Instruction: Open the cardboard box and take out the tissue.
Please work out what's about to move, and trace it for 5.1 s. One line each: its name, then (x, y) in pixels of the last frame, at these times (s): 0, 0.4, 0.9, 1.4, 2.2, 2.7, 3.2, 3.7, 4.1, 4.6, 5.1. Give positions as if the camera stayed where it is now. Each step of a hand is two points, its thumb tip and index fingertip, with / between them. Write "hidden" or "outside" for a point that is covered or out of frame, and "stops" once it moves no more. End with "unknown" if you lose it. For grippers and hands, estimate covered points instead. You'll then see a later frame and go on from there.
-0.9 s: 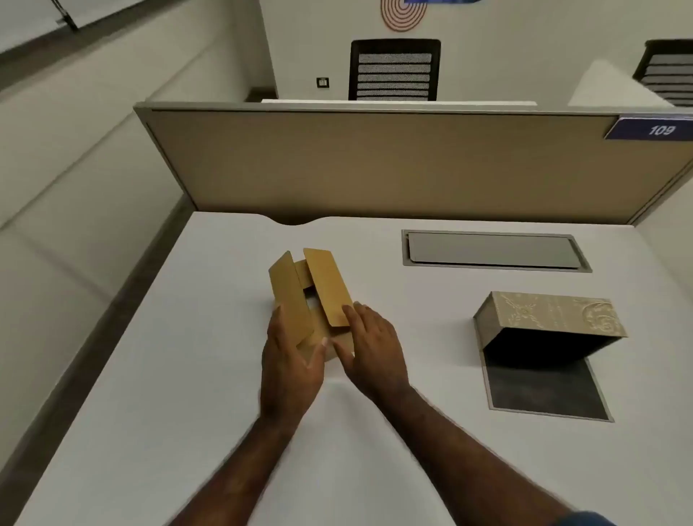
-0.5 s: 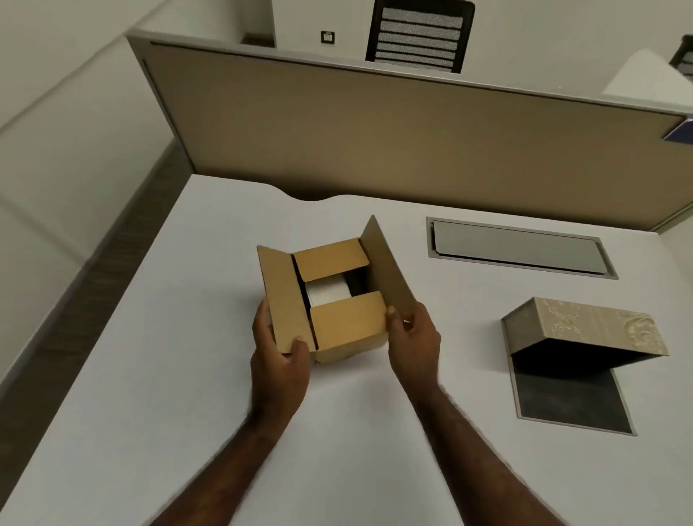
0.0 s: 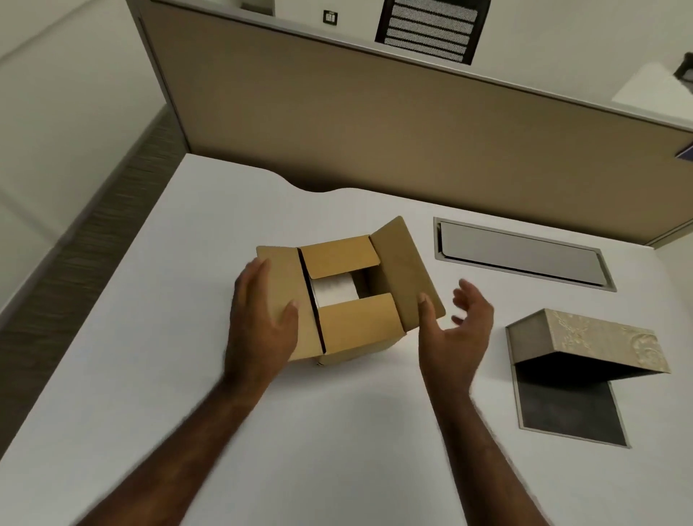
brown cardboard box: (344, 296) (344, 297) (344, 304) (350, 305) (347, 303) (347, 303) (346, 307) (347, 310) (343, 311) (321, 298) (321, 298)
stack of white tissues: (335, 290) (335, 290) (335, 290) (335, 290) (337, 301) (337, 304) (335, 306) (341, 311) (375, 290) (564, 329) (688, 424)
left hand: (294, 303)/(266, 265) (327, 286)/(316, 236) (300, 236)/(292, 221) (303, 270)/(285, 240) (333, 322)/(333, 324) (322, 324)/(329, 325) (310, 308)/(320, 293) (303, 304)/(294, 273) (307, 285)/(303, 263) (409, 238)/(420, 257) (560, 344)/(537, 344)
right hand: (425, 298)/(461, 284) (329, 339)/(343, 292) (373, 396)/(380, 386) (367, 281)/(377, 292) (330, 297)/(343, 303) (327, 300)/(335, 309) (328, 307)/(338, 313) (326, 307)/(335, 298) (353, 277)/(347, 276) (498, 299)/(468, 304) (613, 399)/(572, 396)

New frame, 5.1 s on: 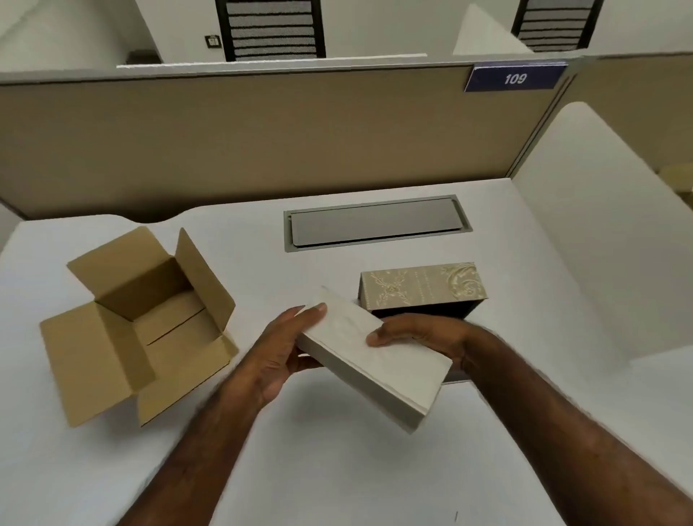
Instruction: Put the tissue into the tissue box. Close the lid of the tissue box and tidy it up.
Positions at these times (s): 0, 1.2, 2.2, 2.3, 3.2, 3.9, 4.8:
stack of white tissues: (372, 356) (449, 344) (444, 344) (446, 343) (472, 345) (472, 345) hidden
beige patterned tissue box: (422, 304) (422, 304) (422, 304) (422, 304) (427, 310) (432, 333) (430, 349)
left hand: (325, 307)/(327, 311) (390, 345)/(396, 356) (386, 351)/(373, 338) (386, 352)/(371, 335) (382, 302)/(371, 277) (383, 360)/(374, 314) (390, 396)/(379, 361)
right hand: (376, 345)/(369, 352) (483, 327)/(470, 332) (479, 342)/(473, 329) (479, 340)/(475, 327) (458, 320)/(473, 256) (475, 367)/(490, 312) (460, 392)/(479, 351)

